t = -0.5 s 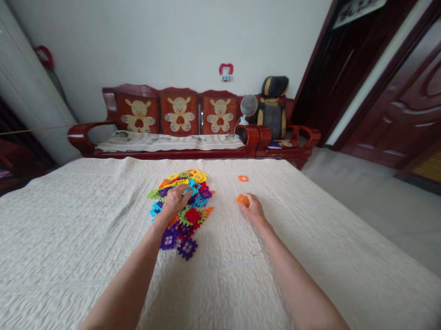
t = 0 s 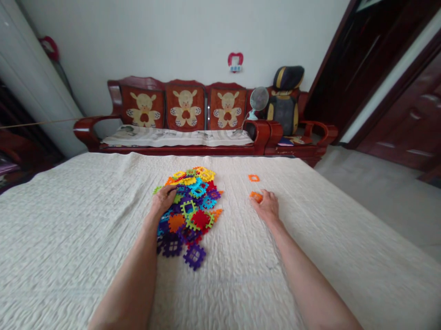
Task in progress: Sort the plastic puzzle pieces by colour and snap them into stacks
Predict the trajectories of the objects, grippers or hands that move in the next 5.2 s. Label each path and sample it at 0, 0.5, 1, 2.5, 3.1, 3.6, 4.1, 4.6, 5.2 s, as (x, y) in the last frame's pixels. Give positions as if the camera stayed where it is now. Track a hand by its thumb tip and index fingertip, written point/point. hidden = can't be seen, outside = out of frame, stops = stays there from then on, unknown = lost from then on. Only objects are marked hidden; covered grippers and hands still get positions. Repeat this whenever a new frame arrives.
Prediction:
orange square puzzle piece stack: (256, 196) (257, 197) (255, 195) (254, 177) stops
orange puzzle piece with round hole: hidden hidden hidden hidden hidden hidden (198, 164) (219, 182) (225, 190)
left hand: (175, 191)/(178, 188) (161, 193)/(161, 191) (164, 192)/(166, 190) (207, 188)/(207, 186) (198, 174)/(200, 174) (197, 169)/(198, 166) (195, 166)/(196, 165) (217, 180)/(217, 183) (195, 175)/(192, 170)
right hand: (252, 198)/(259, 192) (251, 199)/(257, 193) (252, 198)/(255, 191) (252, 179)/(255, 174) (229, 184)/(228, 177) (215, 192)/(214, 186) (223, 182)/(220, 180) (242, 177)/(241, 177) (225, 192)/(224, 184)

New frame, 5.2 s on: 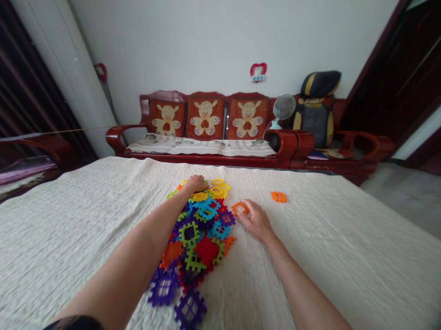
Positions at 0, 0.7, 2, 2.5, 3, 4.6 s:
orange puzzle piece with round hole: (240, 210) (255, 202) (245, 209) (247, 207) (273, 227) (274, 228)
orange triangle puzzle piece: hidden hidden hidden hidden (239, 213) (246, 220)
left hand: (207, 187)/(204, 181) (234, 189)/(235, 183) unknown
right hand: (240, 212)/(240, 202) (253, 206)/(256, 198) (247, 209)/(245, 209) (250, 209)/(247, 205) (275, 235)/(272, 227) (253, 243)/(251, 234)

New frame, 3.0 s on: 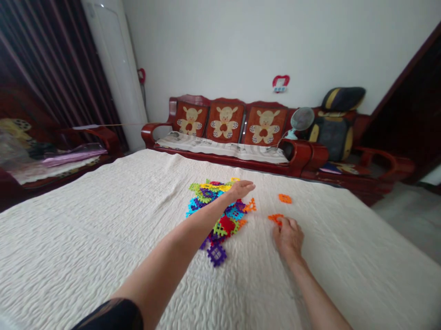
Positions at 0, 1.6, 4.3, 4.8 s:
left hand: (252, 186)/(250, 184) (194, 187)/(197, 188) (216, 186)/(214, 185) (232, 189)/(231, 191)
right hand: (278, 224)/(276, 219) (260, 227)/(259, 221) stops

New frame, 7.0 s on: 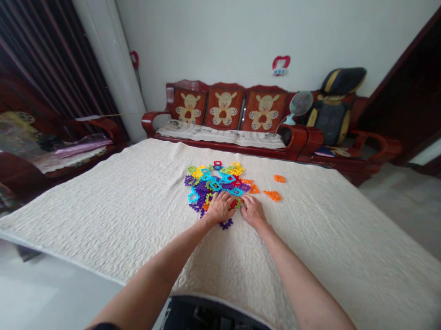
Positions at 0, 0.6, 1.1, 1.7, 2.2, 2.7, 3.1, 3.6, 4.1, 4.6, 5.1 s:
orange open-frame puzzle piece: (248, 183) (248, 183) (248, 183) (254, 187) (262, 194) (267, 194) stops
orange triangle puzzle piece: hidden (246, 203) (254, 189) hidden hidden (278, 208) stops
solid orange square puzzle piece: (206, 207) (206, 207) (206, 207) (206, 207) (206, 207) (206, 207) (206, 207) (205, 203) (208, 199) (248, 193) (271, 191)
left hand: (234, 209)/(236, 199) (231, 205)/(228, 196) (230, 205)/(229, 197) (230, 205)/(230, 198) (231, 199)/(231, 194) (204, 200)/(206, 197) (200, 201)/(203, 197) (196, 200)/(202, 198) (196, 201)/(202, 199) (201, 202)/(207, 198) (220, 203)/(220, 196)
right hand: (242, 205)/(240, 198) (248, 206)/(249, 199) (251, 191)/(250, 181) (257, 190)/(252, 184) (264, 203)/(257, 193) (222, 210)/(218, 204) (212, 210)/(209, 207) (207, 208)/(205, 204) (214, 198)/(210, 196) (252, 191)/(256, 196) (247, 196)/(247, 193)

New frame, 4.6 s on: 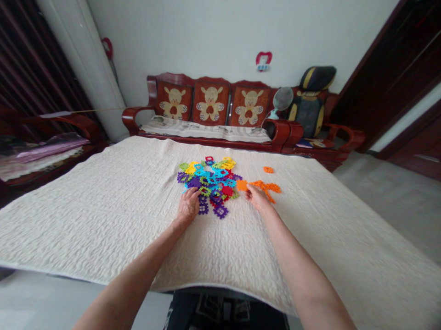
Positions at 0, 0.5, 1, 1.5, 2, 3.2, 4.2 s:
solid orange square puzzle piece: (242, 185) (262, 182) (262, 182) hidden hidden hidden hidden
left hand: (197, 198)/(202, 193) (215, 197)/(215, 190) (198, 193)/(199, 190) (207, 175)/(204, 172) (213, 189)/(212, 181) (197, 182)/(197, 177) (213, 173)/(215, 173)
right hand: (245, 183)/(249, 187) (241, 188)/(240, 186) (222, 195)/(220, 189) (228, 192)/(225, 188) (227, 192)/(225, 189) (228, 192)/(225, 189) (232, 190)/(231, 183)

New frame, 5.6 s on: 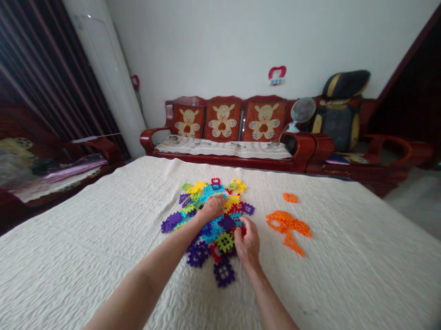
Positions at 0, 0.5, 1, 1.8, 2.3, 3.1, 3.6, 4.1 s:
solid red square puzzle piece: (240, 233) (240, 230) (239, 235) (235, 228) (233, 222) (230, 213) stops
pile of multicoloured puzzle pieces: (210, 220) (208, 217) (204, 219) (206, 216) (204, 214) (203, 211) stops
left hand: (221, 205)/(226, 204) (219, 215)/(223, 214) (228, 277)/(231, 248) (225, 265)/(229, 246) (235, 235)/(241, 229) (254, 216)/(258, 215) (249, 214)/(255, 214) (246, 206)/(248, 204)
right hand: (239, 227)/(239, 217) (241, 227)/(240, 217) (248, 235)/(247, 224) (242, 237)/(237, 225) (285, 234)/(281, 222) (302, 233)/(300, 225) stops

